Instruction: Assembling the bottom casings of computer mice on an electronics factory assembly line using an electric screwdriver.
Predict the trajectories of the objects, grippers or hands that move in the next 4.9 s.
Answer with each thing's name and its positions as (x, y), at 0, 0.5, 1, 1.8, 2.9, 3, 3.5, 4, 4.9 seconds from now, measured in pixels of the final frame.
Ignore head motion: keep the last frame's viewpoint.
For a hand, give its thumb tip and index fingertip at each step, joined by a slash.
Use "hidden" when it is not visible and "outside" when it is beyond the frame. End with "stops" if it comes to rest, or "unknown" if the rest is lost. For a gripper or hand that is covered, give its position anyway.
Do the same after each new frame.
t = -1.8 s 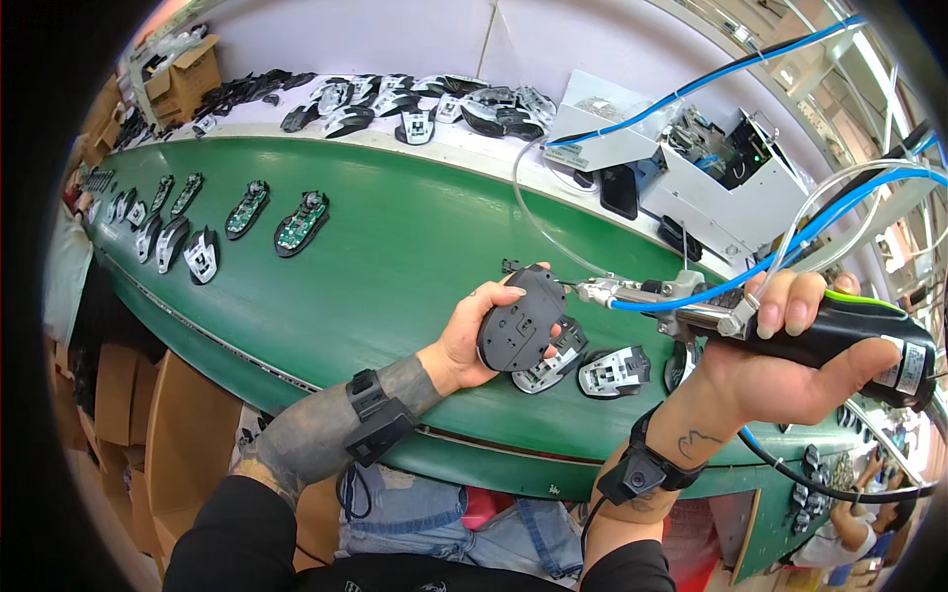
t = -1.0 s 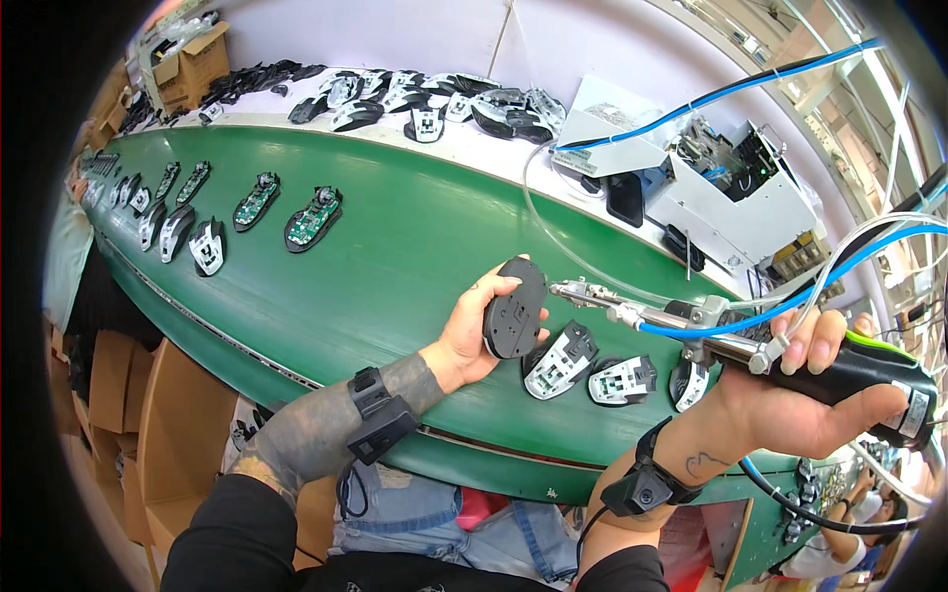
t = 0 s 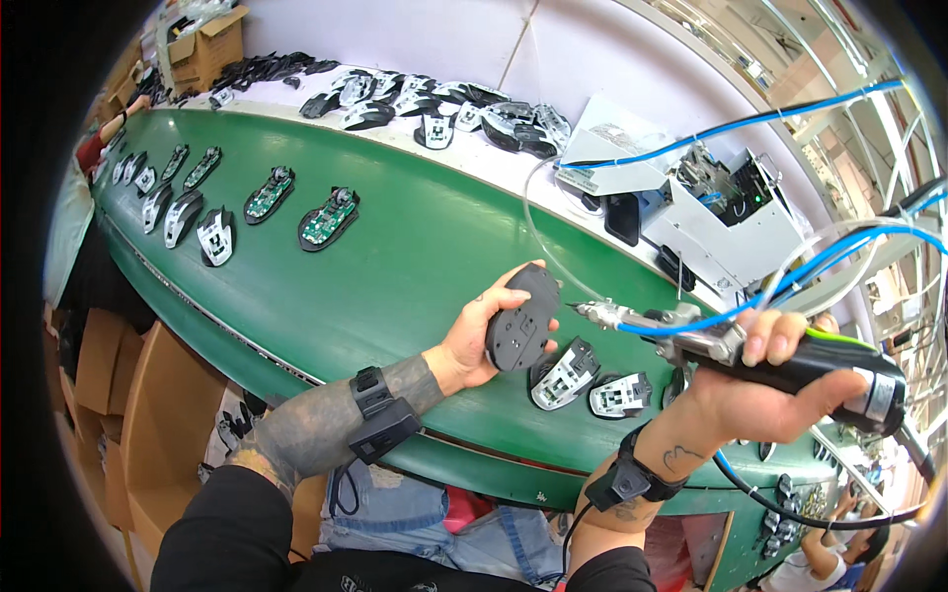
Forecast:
electric screwdriver: (785, 363) (768, 354) (763, 360) (782, 390) (795, 361) (800, 351) (803, 348) (782, 338) (783, 367)
black and white computer mouse: (521, 318) (488, 290) (483, 293) (473, 294) (483, 310) (481, 308) (529, 349) stops
white and black mouse top shell: (216, 237) (216, 237) (216, 237) (216, 237) (216, 237) (216, 237) (228, 244) (346, 228) hidden
black mouse base with circuit board: (327, 219) (327, 219) (327, 219) (327, 219) (327, 219) (327, 219) (327, 219) (327, 219) (484, 296)
left hand: (520, 293)/(543, 266) (493, 262)/(514, 240) (497, 264)/(504, 244) (499, 266)/(509, 248) (520, 327)/(521, 268) (514, 326)/(517, 268) (255, 221)/(233, 189) (372, 207)/(372, 182) (498, 246)/(522, 243)
right hand: (863, 398)/(826, 316) (852, 379)/(800, 292) (857, 380)/(804, 291) (885, 438)/(852, 344) (882, 358)/(828, 295) (878, 342)/(828, 287) (876, 345)/(825, 294) (861, 331)/(808, 286) (883, 401)/(850, 319)

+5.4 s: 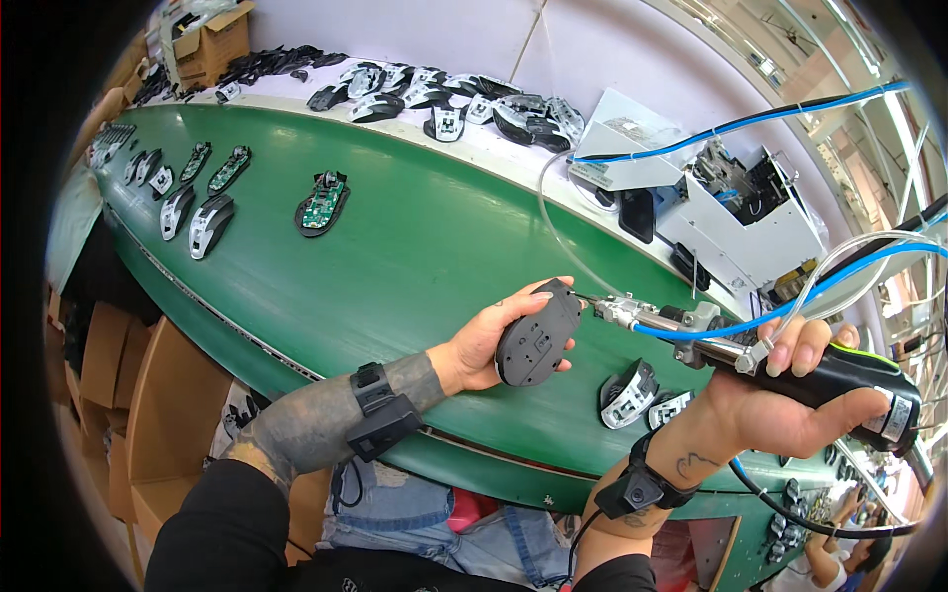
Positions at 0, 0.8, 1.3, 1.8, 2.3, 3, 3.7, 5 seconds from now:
electric screwdriver: (800, 374) (807, 381) (798, 371) (796, 367) (785, 365) (774, 350) (785, 380) (830, 384)
black mouse base with circuit board: (538, 334) (533, 333) (517, 315) (516, 317) (492, 285) (491, 289) (499, 306) hidden
white and black mouse top shell: (210, 226) (210, 226) (210, 226) (210, 226) (210, 226) (210, 226) (210, 226) (275, 209)
left hand: (544, 294)/(571, 286) (540, 293)/(564, 280) (517, 271)/(547, 262) (520, 274)/(551, 264) (489, 244)/(517, 232) (486, 245)/(516, 237) (502, 265)/(528, 256) (305, 197)/(293, 173)
right hand: (884, 413)/(846, 331) (885, 431)/(854, 332) (879, 413)/(844, 321) (884, 408)/(842, 325) (880, 397)/(821, 295) (875, 387)/(806, 277) (895, 435)/(838, 307) (900, 410)/(851, 321)

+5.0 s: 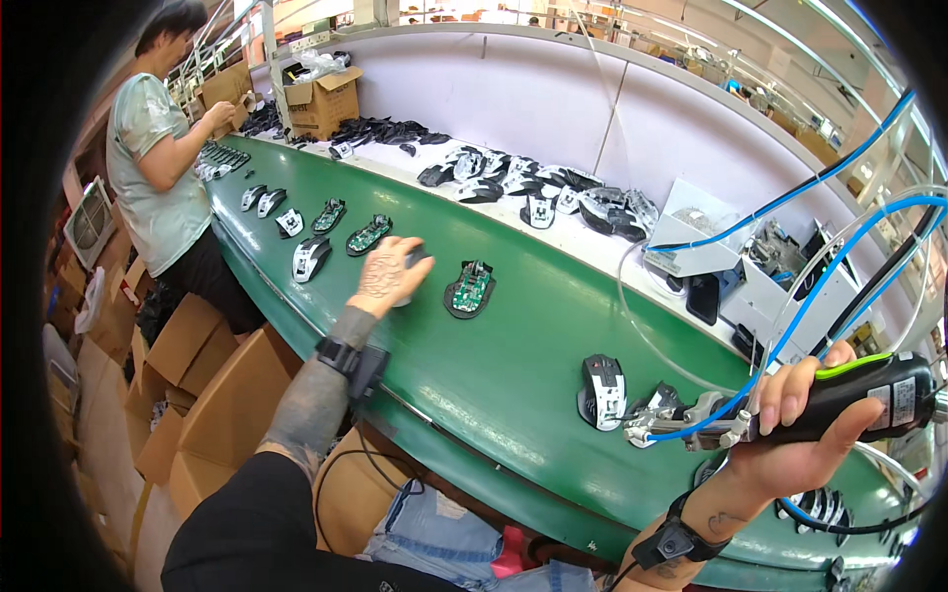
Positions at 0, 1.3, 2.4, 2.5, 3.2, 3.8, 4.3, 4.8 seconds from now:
electric screwdriver: (815, 403) (823, 415) (817, 410) (818, 410) (785, 403) (783, 406) (778, 420) (802, 394)
black mouse base with circuit board: (470, 289) (607, 390) (597, 380) (597, 380) (575, 350) (572, 351) (585, 367) (581, 355)
left hand: (426, 266)/(416, 244) (598, 346)/(630, 353) (590, 342)/(621, 343) (590, 342)/(621, 343) (566, 310)/(592, 310) (566, 314)/(582, 316) (583, 330)/(607, 331) (594, 376)/(593, 345)
right hand: (878, 413)/(831, 354) (886, 450)/(859, 367) (881, 437)/(849, 362) (881, 437)/(848, 361) (863, 427)/(807, 349) (864, 436)/(817, 352) (856, 452)/(804, 364) (853, 404)/(804, 356)

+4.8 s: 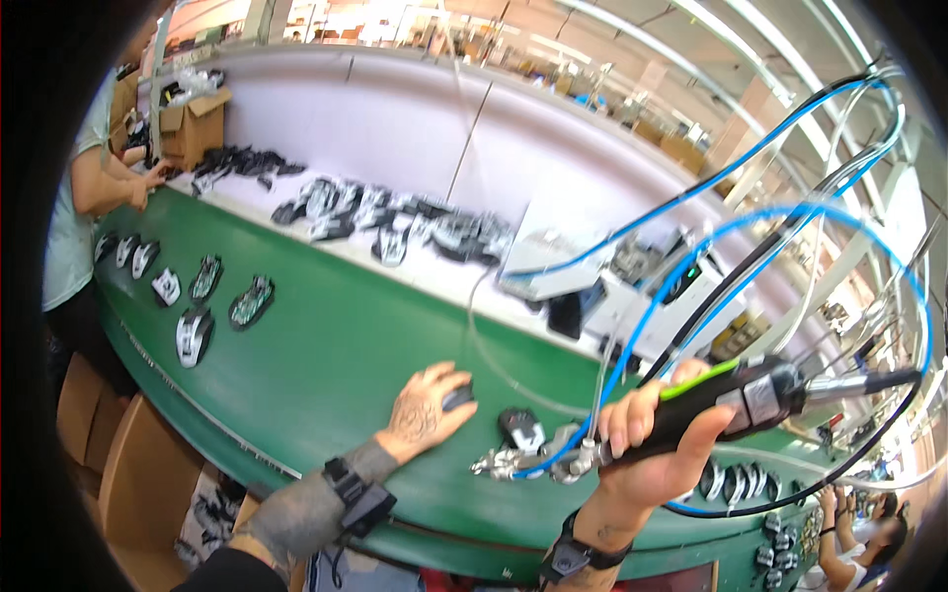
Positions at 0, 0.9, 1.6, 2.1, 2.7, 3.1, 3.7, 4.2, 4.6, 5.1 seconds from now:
electric screwdriver: (681, 414) (699, 418) (693, 421) (685, 416) (714, 433) (703, 443) (714, 441) (707, 437) (703, 433) (660, 438)
white and black mouse top shell: (194, 336) (203, 326) (265, 297) (269, 311) hidden hidden hidden hidden hidden hidden
black mouse base with circuit board: (252, 300) (252, 300) (252, 300) (260, 328) (445, 438) (444, 450) (430, 428) (426, 434) (417, 413) (393, 400)
left hand: (471, 410)/(465, 379) (236, 318)/(222, 298) (288, 309)/(286, 283) (295, 321)/(292, 295) (471, 402)/(494, 389) (464, 417)/(492, 402) (441, 386)/(470, 376) (444, 396)/(476, 380) (434, 373)/(460, 363) (417, 357)/(443, 346)
right hand: (739, 416)/(679, 378) (756, 402)/(715, 371) (736, 413)/(702, 383) (737, 411)/(704, 369) (805, 447)/(758, 386) (794, 463)/(739, 391) (802, 462)/(751, 384) (792, 455)/(737, 385) (793, 451)/(736, 377) (758, 453)/(677, 375)

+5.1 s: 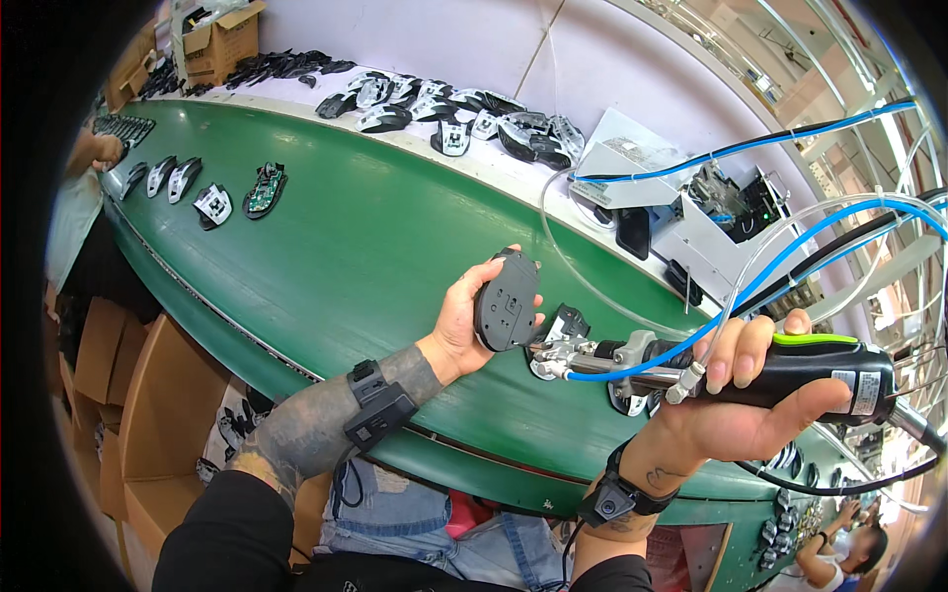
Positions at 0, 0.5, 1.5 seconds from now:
electric screwdriver: (770, 373) (775, 384) (755, 355)
left hand: (496, 261)/(522, 252) (500, 268)/(515, 265) (530, 294)/(517, 269)
right hand: (845, 404)/(795, 316) (859, 419)/(821, 326) (836, 364)/(782, 296)

